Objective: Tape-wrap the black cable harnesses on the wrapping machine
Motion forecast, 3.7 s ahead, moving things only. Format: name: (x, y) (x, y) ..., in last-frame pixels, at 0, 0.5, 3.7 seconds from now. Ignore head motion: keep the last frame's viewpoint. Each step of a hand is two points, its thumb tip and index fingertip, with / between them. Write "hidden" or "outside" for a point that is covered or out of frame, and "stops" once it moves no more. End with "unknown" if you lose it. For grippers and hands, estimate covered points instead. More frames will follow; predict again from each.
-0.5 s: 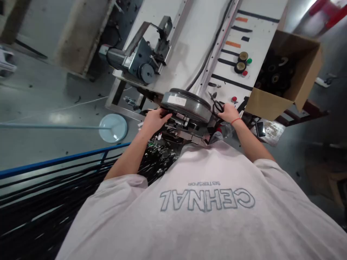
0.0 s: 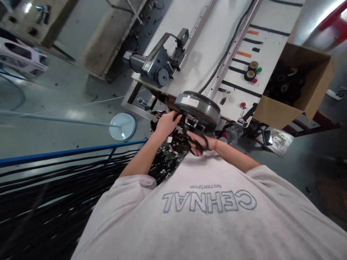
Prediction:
black cable harness: (218, 69) (212, 66) (180, 136)
black-handled scissors: (196, 141) (229, 103) (229, 114)
left hand: (180, 116)/(179, 118) (179, 119)/(175, 129) (175, 141)/(185, 146)
right hand: (187, 132)/(194, 148) (214, 111)/(214, 115) (211, 113)/(207, 121)

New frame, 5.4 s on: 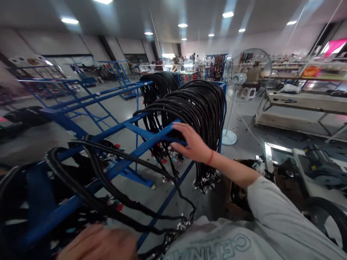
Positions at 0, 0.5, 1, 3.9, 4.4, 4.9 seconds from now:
large bunch of black harnesses: (60, 195) (60, 195) outside (187, 131) (181, 129) (172, 126)
right hand: (174, 145)/(173, 129) (97, 177)/(93, 148) unknown

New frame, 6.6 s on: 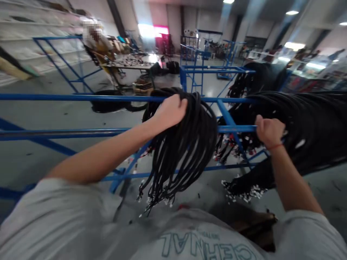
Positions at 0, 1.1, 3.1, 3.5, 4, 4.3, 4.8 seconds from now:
small bunch of black harnesses: (182, 134) (236, 137) hidden hidden hidden hidden hidden
left hand: (187, 99)/(186, 106) (251, 193)/(247, 187) outside outside unknown
right hand: (259, 115)/(259, 125) (241, 199)/(244, 195) outside unknown

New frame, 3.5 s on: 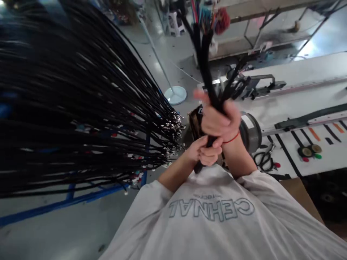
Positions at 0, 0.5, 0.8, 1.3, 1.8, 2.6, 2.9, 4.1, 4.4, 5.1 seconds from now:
black cable harness: (214, 108) (246, 117) (235, 136) (197, 159) (223, 135) (219, 138) (219, 140) (230, 136) (228, 136) (226, 137)
long grey sliding clamp: (304, 119) (304, 119) (304, 119) (304, 119) (304, 119) (304, 119) (304, 119) (308, 116) (297, 119) (285, 122)
left hand: (209, 132)/(213, 147) (229, 142)/(222, 156) (228, 146)/(222, 145) (182, 152)/(175, 155) (215, 140)/(214, 143) (215, 141)/(210, 143) (216, 142)/(213, 145) (234, 134)/(234, 134) unknown
right hand: (221, 84)/(208, 96) (251, 106)/(237, 110) (249, 116)/(249, 121) (210, 143)/(215, 149) unknown

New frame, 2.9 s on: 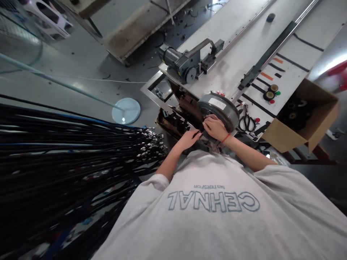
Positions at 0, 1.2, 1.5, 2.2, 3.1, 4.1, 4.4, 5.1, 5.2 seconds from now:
black cable harness: (202, 130) (208, 118) (207, 119) (205, 122) (196, 135) (193, 138) (193, 141) (192, 138) (196, 136)
long grey sliding clamp: (267, 58) (259, 64) (253, 70) (253, 76) (256, 72) stops
black tape roll: (269, 95) (269, 95) (269, 95) (269, 95) (265, 98) (267, 104) (267, 103) (270, 102) (270, 102)
left hand: (201, 134)/(200, 138) (210, 114)/(210, 114) unknown
right hand: (203, 122)/(201, 124) (254, 37)/(247, 49) (246, 60)/(250, 71) (246, 82)/(240, 80) (265, 104)/(270, 99) (270, 100)/(271, 98) (270, 100)/(272, 96) (262, 113)/(273, 111) (257, 119)/(269, 120)

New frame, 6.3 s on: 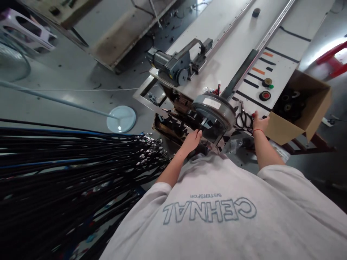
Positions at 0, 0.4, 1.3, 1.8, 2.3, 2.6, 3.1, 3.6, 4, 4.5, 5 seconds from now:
left hand: (200, 131)/(200, 137) (196, 140)/(196, 143) (198, 134)/(199, 140) (198, 143)/(195, 146) (203, 134)/(200, 136) (198, 146)/(196, 148) (187, 151)/(186, 157) (199, 138)/(198, 144) (202, 133)/(202, 139) (192, 153)/(189, 156) (193, 144)/(193, 149)

